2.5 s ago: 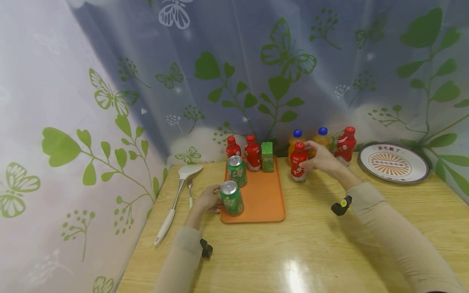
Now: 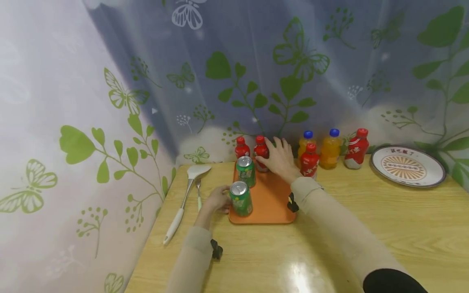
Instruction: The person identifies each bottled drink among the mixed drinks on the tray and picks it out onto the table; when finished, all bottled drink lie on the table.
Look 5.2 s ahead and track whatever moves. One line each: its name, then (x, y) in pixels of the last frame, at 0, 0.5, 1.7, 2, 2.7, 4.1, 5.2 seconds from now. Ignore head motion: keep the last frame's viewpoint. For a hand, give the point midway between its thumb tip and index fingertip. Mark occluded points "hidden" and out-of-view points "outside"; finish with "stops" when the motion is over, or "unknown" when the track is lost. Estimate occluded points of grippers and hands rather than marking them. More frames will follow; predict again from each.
red drink bottle with red cap: (262, 154) (261, 154) (257, 148) (257, 147) (260, 147) (290, 155) (339, 152)
right hand: (260, 147) (260, 149) (255, 144) (255, 142) (259, 139) (288, 146) (334, 143)

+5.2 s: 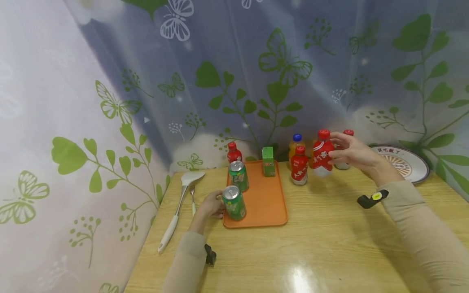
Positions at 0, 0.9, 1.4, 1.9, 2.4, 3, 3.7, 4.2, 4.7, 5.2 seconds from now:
red drink bottle with red cap: (322, 153) (324, 160) stops
right hand: (321, 144) (323, 152) (323, 155) (326, 151) (291, 147) (250, 150) (236, 150) (232, 155) (232, 157) (232, 150)

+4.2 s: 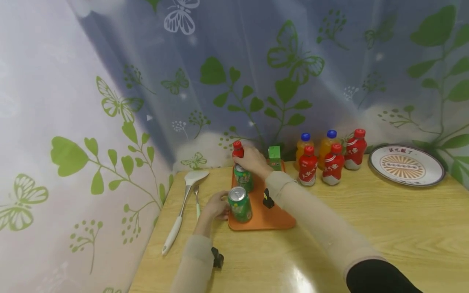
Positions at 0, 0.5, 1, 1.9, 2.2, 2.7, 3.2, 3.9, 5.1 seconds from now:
red drink bottle with red cap: (239, 154) (239, 153) (239, 151) (247, 145) (251, 146) (258, 147) (264, 151) (267, 158) (300, 166)
right hand: (237, 155) (237, 156) (237, 149) (243, 139) (246, 140) (254, 140) (262, 143) (268, 148) (301, 152)

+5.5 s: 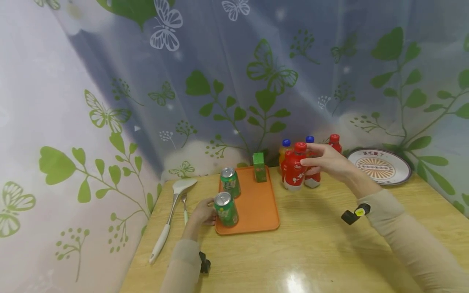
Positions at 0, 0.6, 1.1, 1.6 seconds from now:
red drink bottle with red cap: (295, 168) (323, 162) (335, 162) (335, 164)
right hand: (297, 153) (322, 148) (331, 150) (331, 151)

